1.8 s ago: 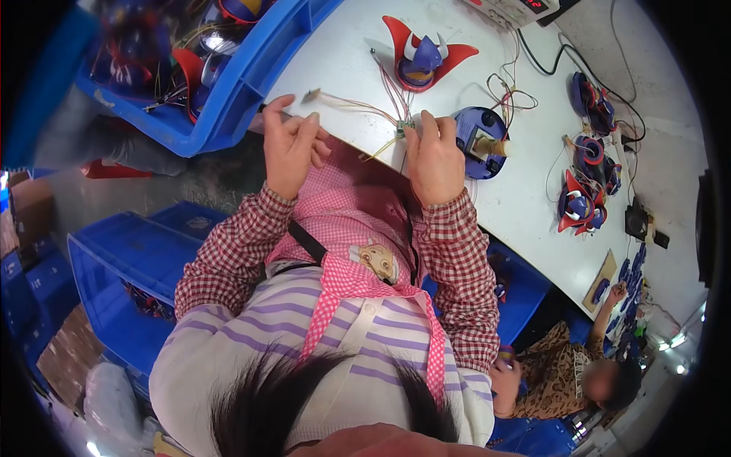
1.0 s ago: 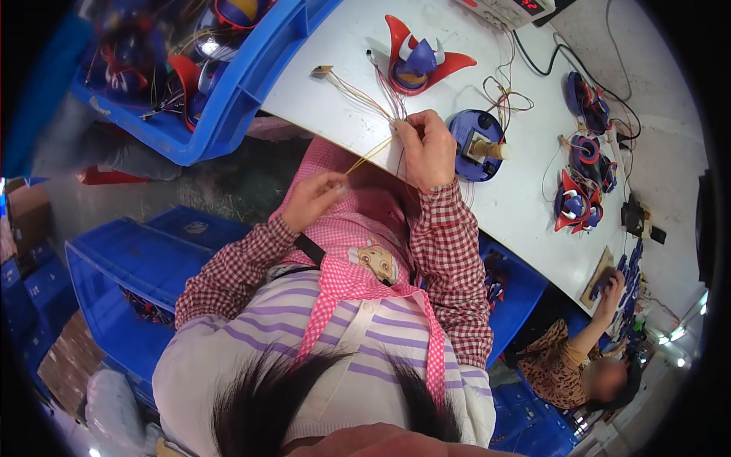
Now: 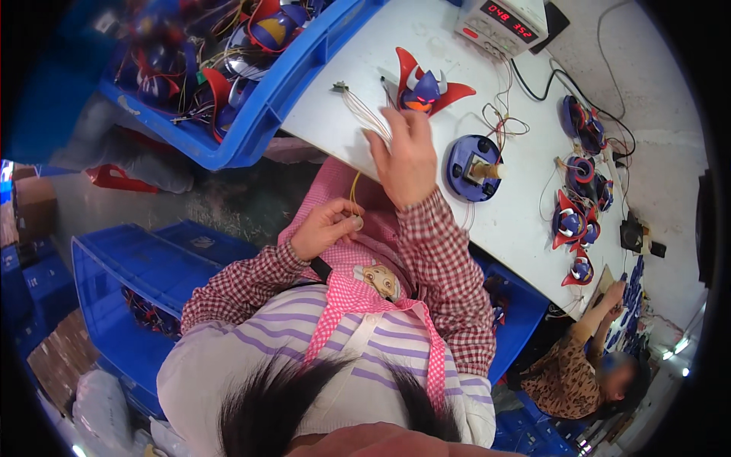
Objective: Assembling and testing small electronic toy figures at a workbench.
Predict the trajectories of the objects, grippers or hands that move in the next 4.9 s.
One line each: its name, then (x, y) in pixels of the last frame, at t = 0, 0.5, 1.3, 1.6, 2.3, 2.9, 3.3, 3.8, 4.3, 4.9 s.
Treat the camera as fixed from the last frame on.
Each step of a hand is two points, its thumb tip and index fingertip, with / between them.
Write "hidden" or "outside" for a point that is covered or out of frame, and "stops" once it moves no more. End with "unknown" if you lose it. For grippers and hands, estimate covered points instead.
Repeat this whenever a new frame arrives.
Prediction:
small circuit boards with wires: (371, 135) (340, 132) (475, 159) (477, 158) (475, 155) (446, 156) (434, 165) (426, 176) (431, 157) (431, 157)
left hand: (359, 220)/(362, 214) (339, 191)/(351, 192) (362, 185)/(360, 188) (364, 190)/(362, 192) (367, 187)/(364, 189) (379, 182)/(374, 185) (385, 131)/(371, 134) (369, 117)/(371, 90) (473, 206)/(483, 142) (459, 193)/(465, 129)
right hand: (368, 139)/(386, 112) (362, 116)/(357, 103) (388, 198)/(394, 185) (384, 204)/(388, 193) (385, 200)/(391, 189) (392, 195)/(394, 187) (400, 193)/(413, 176) (496, 199)/(525, 183) (481, 164)/(493, 151) (461, 170)/(472, 166)

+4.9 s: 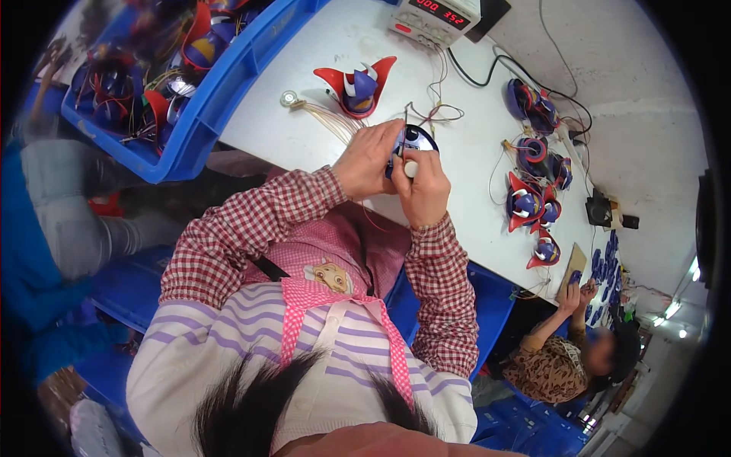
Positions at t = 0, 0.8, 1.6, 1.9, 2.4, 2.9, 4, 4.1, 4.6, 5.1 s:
purple horned toy head with red collar: (359, 89) (360, 86) (381, 77) (378, 80) (395, 103) (419, 149) outside (143, 1) hidden hidden
round purple battery base: (411, 152) (407, 163) (407, 163) (407, 163) (407, 163) (411, 178) (120, 20) hidden hidden hidden
small circuit boards with wires: (331, 122) (331, 122) (321, 133) (341, 129) (419, 163) hidden hidden hidden hidden hidden
wired test probe with tan handle: (409, 167) (459, 165) stops
left hand: (401, 185)/(400, 121) (362, 115)/(323, 79) (390, 100)/(355, 74) (383, 104)/(364, 84) (402, 123)/(392, 94) (408, 177)/(412, 141) (126, 3)/outside (148, 14)/(150, 1) (141, 11)/outside (513, 215)/(523, 174)
right hand: (397, 162)/(407, 156) (399, 173)/(409, 158) (368, 150)/(363, 135) (358, 147)/(360, 137) (420, 161)/(427, 152) (432, 171)/(444, 160) (381, 172)/(388, 160) (376, 179)/(381, 169) (473, 201)/(482, 197) (518, 200)/(519, 205)

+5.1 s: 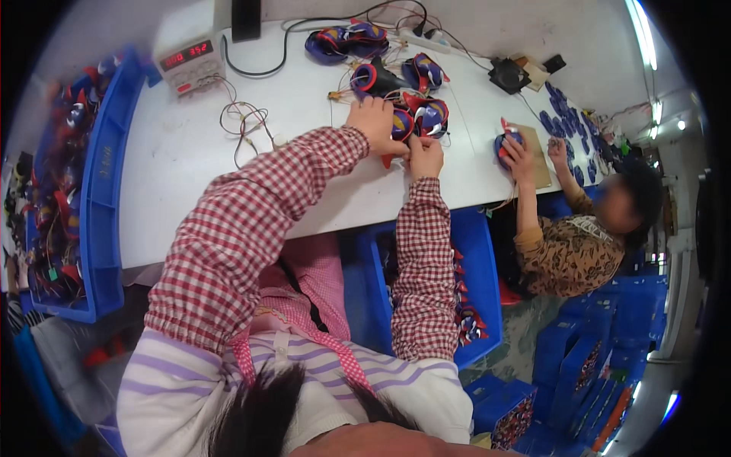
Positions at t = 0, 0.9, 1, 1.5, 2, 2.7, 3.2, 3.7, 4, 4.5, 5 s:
wired test probe with tan handle: (272, 164) (272, 164) (272, 164) (272, 164) (251, 165) (223, 200) (229, 189) (220, 195) stops
purple horned toy head with red collar: (396, 126) (168, 219) (164, 199) (135, 168) (139, 174) stops
round purple battery base: hidden (308, 209) (271, 210) (238, 189) (240, 189) (235, 191) (222, 199) stops
small circuit boards with wires: hidden (195, 263) (178, 253) (155, 224) (155, 224) (155, 224) (155, 224) (155, 224) (158, 226) (160, 223) (155, 226)
left hand: (405, 154)/(388, 108) (157, 228)/(176, 188) (151, 204)/(169, 175) (165, 172)/(169, 141) (214, 183)/(210, 178) (211, 183)/(211, 178) (170, 207)/(165, 192) (217, 288)/(209, 266) (185, 294)/(178, 280) (146, 257)/(149, 257) (175, 276)/(181, 274)
right hand: (411, 134)/(417, 137) (321, 237)/(324, 224) (285, 230)/(291, 219) (266, 205)/(284, 194) (256, 165)/(263, 155) (229, 197)/(226, 185) (226, 196)/(238, 168) (217, 289)/(215, 258) (216, 282)/(214, 276) (209, 283)/(205, 278) (185, 270)/(187, 267)

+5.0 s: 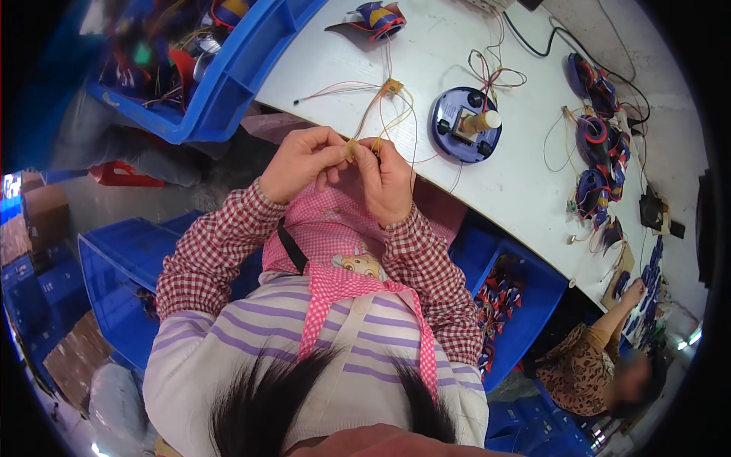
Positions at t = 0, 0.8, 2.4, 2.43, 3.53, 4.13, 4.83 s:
left hand: (342, 147)/(346, 149) (388, 92)/(390, 82) (337, 135)/(341, 130) (339, 136)/(343, 128) (351, 135)/(357, 130) (351, 136)/(355, 131) (342, 119)/(340, 95)
right hand: (357, 150)/(358, 147) (360, 157)/(355, 149) (400, 155)/(415, 136) (400, 157)/(415, 140) (365, 152)/(366, 142) (363, 153)/(365, 146) (374, 208)/(387, 189)

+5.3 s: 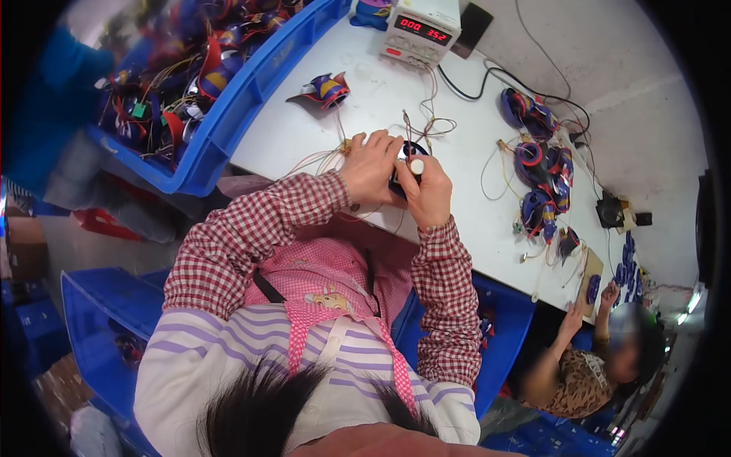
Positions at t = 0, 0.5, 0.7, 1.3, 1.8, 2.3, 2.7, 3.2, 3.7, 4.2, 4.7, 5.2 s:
wired test probe with tan handle: (413, 167) (472, 162) (465, 164) stops
purple horned toy head with red collar: (328, 90) (327, 89) (325, 90) (350, 96) (405, 155) (310, 30) outside hidden hidden hidden hidden hidden
round purple battery base: (405, 169) (402, 171) (402, 171) (402, 171) (402, 183) hidden hidden hidden hidden hidden hidden hidden
small circuit boards with wires: (346, 146) (346, 146) (346, 146) (370, 145) (371, 203) hidden hidden hidden hidden hidden hidden hidden
purple horned toy head with red collar: (538, 215) (538, 215) (538, 215) (538, 215) (538, 215) (538, 215) (538, 215) (538, 215) (521, 234) (525, 177) (356, 102) (339, 91)
round purple battery base: hidden hidden hidden hidden hidden hidden (540, 200) (532, 201) (535, 208) (567, 232) (418, 190) (414, 192)
small circuit boards with wires: hidden hidden hidden hidden hidden hidden (526, 224) (526, 224) (525, 244) (522, 277) (348, 165) (319, 170)
left hand: (401, 200)/(399, 140) (343, 112)/(305, 88) (341, 98)/(297, 85) (350, 106)/(343, 95) (402, 190)/(392, 159) outside (251, 6)/outside (510, 203)/(544, 207) (500, 229)/(531, 219) (510, 218)/(532, 185) (369, 130)/(339, 92) (346, 120)/(313, 78)
right hand: (396, 167)/(408, 159) (466, 150)/(473, 153) (447, 146)/(462, 143) (371, 147)/(384, 145) (428, 159)/(437, 154) (385, 154)/(388, 137) (538, 222)/(539, 219) (541, 211)/(542, 203) (538, 222)/(539, 217) (576, 253)/(571, 251) (432, 208)/(431, 214) (467, 170)/(486, 170)

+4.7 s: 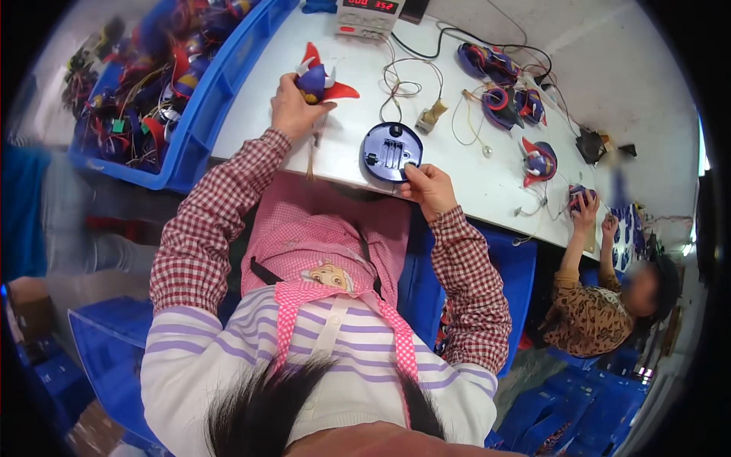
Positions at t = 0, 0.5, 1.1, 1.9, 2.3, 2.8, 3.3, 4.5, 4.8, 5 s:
wired test probe with tan handle: (431, 117) (431, 117) (404, 141) (401, 143) (402, 131) stops
purple horned toy head with red collar: (314, 80) (297, 74) (292, 98) stops
round purple battery base: (392, 152) (388, 155) (386, 157) (389, 146) (394, 134) stops
small circuit boards with wires: (316, 137) (289, 146) (289, 146) (289, 146) (289, 146) (304, 152) (310, 157) (267, 145) stops
left hand: (332, 104)/(297, 74) (308, 100)/(269, 68) (370, 140)/(362, 132) (366, 144)/(367, 124) (255, 137)/(257, 124) (310, 221)/(306, 198) (325, 212)/(327, 204) (297, 200)/(316, 206) (296, 203)/(314, 207) (268, 177)/(264, 150)
right hand: (409, 165)/(410, 172) (436, 122)/(455, 120) (394, 146)/(403, 135) (391, 147)/(399, 140) (327, 173)/(343, 143) (305, 144)/(307, 138) (306, 148)/(315, 133) (309, 214)/(319, 201) (310, 212)/(315, 204) (320, 207)/(323, 200)

